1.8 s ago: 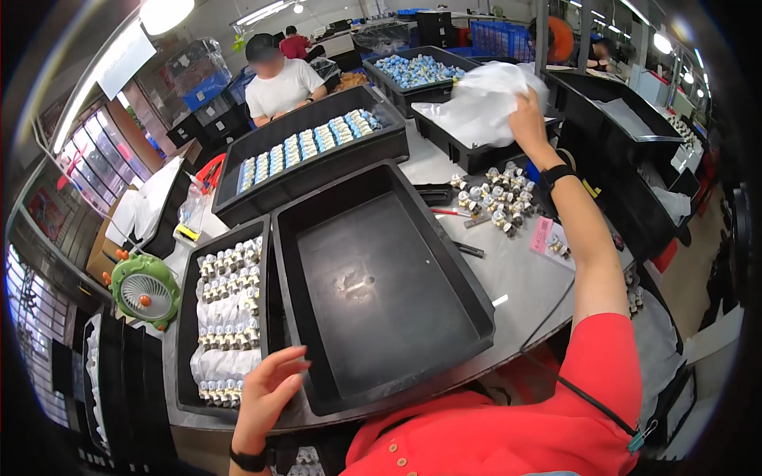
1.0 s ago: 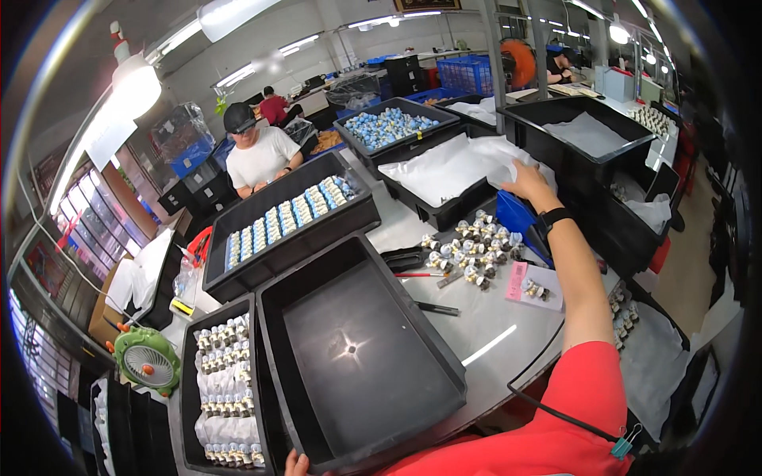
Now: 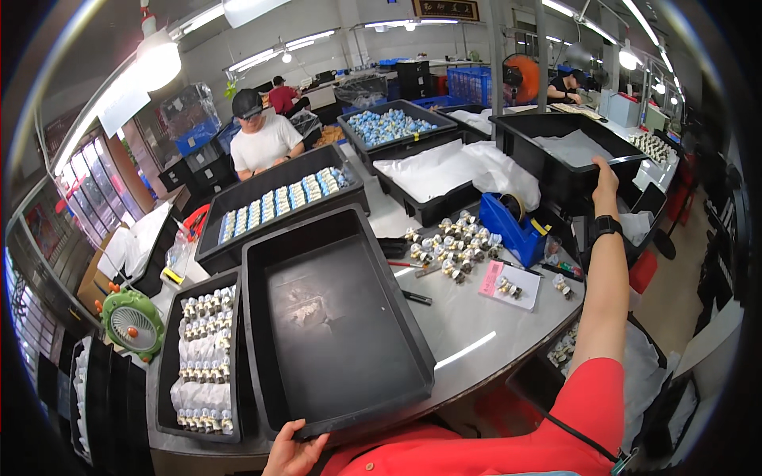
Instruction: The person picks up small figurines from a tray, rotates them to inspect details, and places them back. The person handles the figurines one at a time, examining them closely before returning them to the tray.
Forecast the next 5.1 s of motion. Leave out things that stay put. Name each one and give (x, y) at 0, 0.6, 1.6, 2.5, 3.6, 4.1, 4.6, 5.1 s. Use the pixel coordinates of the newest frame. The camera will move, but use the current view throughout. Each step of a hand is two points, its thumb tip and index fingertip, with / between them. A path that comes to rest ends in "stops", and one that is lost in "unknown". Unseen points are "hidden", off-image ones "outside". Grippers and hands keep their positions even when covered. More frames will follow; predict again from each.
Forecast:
empty black plastic tray: (331, 324) (393, 217) (490, 168) (393, 175) (542, 100) (542, 100) hidden hidden
black tray lined with white paper: (566, 149) (589, 123) (614, 143) (572, 144) (543, 124) (551, 130) hidden hidden
left hand: (298, 416)/(304, 427) (320, 317)/(334, 315) (456, 199)/(459, 206) (328, 241)/(339, 245) (191, 214)/(266, 125) unknown
right hand: (595, 156)/(593, 160) (632, 162)/(631, 163) (665, 208)/(661, 196) (592, 151)/(594, 165) (602, 136)/(600, 115) (603, 124)/(600, 101) unknown

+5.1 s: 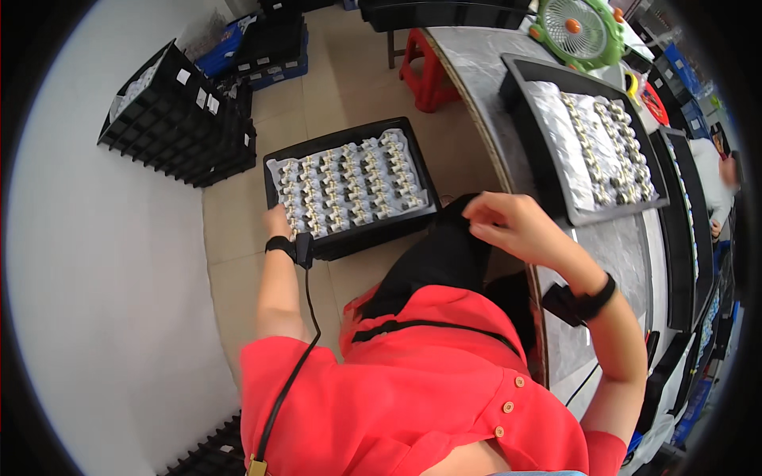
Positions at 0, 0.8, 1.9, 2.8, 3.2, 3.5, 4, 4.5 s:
black tray full of figurines: (349, 187) (351, 199) (526, 254) (587, 272) (602, 292) (614, 292) (613, 300) (603, 312)
black tray partly filled with figurines: (589, 143) (589, 143) (589, 143) (589, 143) (589, 143) (589, 143) (586, 153) (587, 166)
left hand: (284, 201)/(282, 204) (280, 207)/(274, 207) (364, 194)/(393, 193) (554, 328)/(549, 332) (580, 345)/(571, 355) (592, 341)/(584, 348) (557, 218)/(571, 201) (554, 248)/(570, 232)
right hand: (479, 230)/(476, 217) (426, 207)/(436, 201) (636, 333)/(639, 325) (665, 287)/(665, 287) (654, 314)/(662, 304) (654, 324)/(661, 317) (621, 348)/(641, 337) (623, 343)/(634, 344)

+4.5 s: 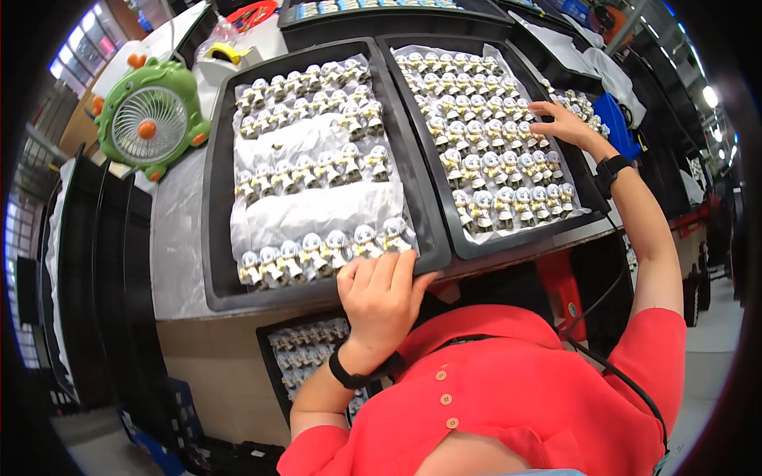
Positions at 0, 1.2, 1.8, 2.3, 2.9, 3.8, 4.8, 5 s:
black tray partly filled with figurines: (316, 173) (320, 134) stops
small white-haired figurine: hidden (457, 141) (449, 97) (448, 89) (455, 86) (454, 88) (464, 96) (458, 94)
left hand: (428, 273)/(413, 253) (448, 64)/(447, 61) (432, 92)/(449, 95) (424, 84)/(446, 88) (431, 80)/(445, 79) (441, 80)/(441, 78) (448, 81)/(462, 84) (445, 76)/(458, 75)
right hand: (533, 129)/(531, 106) (466, 164)/(448, 134) (454, 91)/(437, 79) (456, 128)/(445, 60) (464, 120)/(453, 59) (464, 121)/(449, 62) (462, 133)/(467, 48) (463, 135)/(456, 51)

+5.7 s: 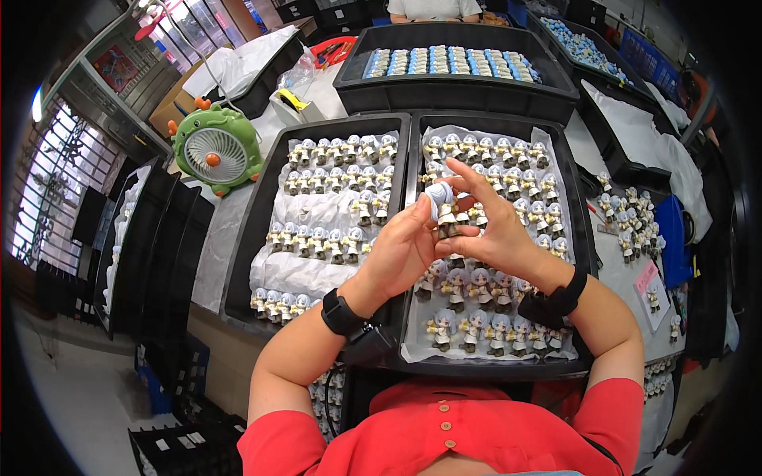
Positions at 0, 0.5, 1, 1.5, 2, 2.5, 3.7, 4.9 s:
small white-haired figurine: (443, 208) (441, 204) (435, 214) (431, 210) (436, 215) (440, 218) (428, 215) (377, 167)
left hand: (422, 190)/(458, 181) (427, 196)/(453, 180) (429, 203)/(449, 191) (416, 198)/(434, 189) (424, 205)/(436, 184) (430, 204)/(441, 187) (430, 202)/(438, 184) (382, 165)/(376, 144)
right hand: (444, 248)/(451, 161) (445, 243)/(444, 168) (439, 251)/(438, 186) (438, 242)/(444, 164) (539, 116)/(563, 102) (591, 84)/(614, 79) (442, 235)/(425, 187) (458, 218)/(450, 192)

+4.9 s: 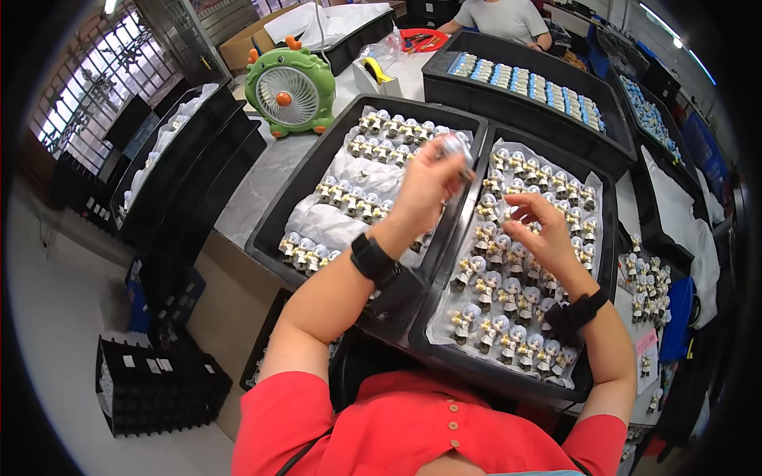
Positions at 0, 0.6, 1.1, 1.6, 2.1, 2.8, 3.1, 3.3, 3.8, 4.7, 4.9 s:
small white-haired figurine: (457, 155) (402, 175) (405, 182) (407, 181) (409, 182) (401, 184) (406, 185) stops
small white-haired figurine: (499, 249) (499, 249) (499, 249) (499, 249) (499, 249) (497, 248) (499, 249) (499, 249) (501, 248) (516, 212) (515, 214)
left hand: (460, 155)/(458, 136) (404, 180)/(401, 162) (408, 185)/(407, 168) (410, 185)/(408, 167) (413, 182)/(408, 167) (404, 176)/(400, 160) (447, 149)/(449, 137) (514, 200)/(522, 186) (501, 214)/(505, 207) (500, 198)/(511, 193) (498, 197)/(511, 194)
right hand: (508, 227)/(509, 201) (514, 221)/(512, 209) (643, 162)/(667, 167) (558, 206)/(555, 190) (501, 251)/(502, 229) (496, 255)/(495, 232) (486, 264)/(493, 234) (486, 264)/(493, 232) (490, 264)/(493, 230) (508, 234)/(518, 182) (507, 234)/(518, 181)

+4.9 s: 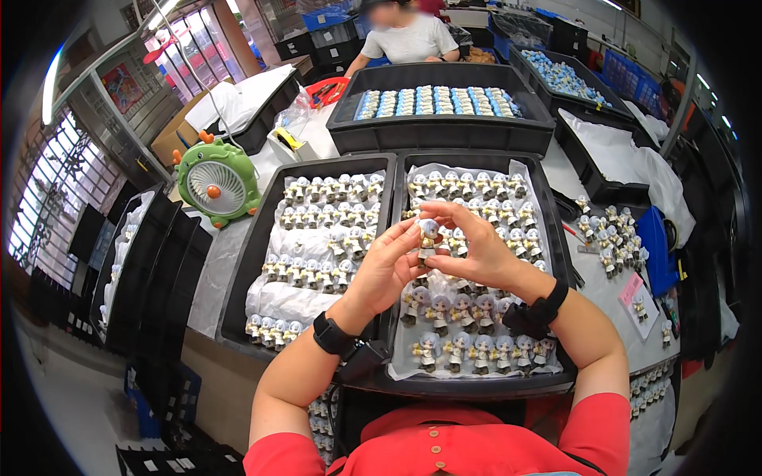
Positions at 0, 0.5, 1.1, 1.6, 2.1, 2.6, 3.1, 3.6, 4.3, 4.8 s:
right hand: (434, 258)/(425, 205) (427, 275)/(421, 208) (425, 275)/(416, 211) (422, 275)/(416, 208) (425, 275)/(420, 207) (428, 271)/(424, 203) stops

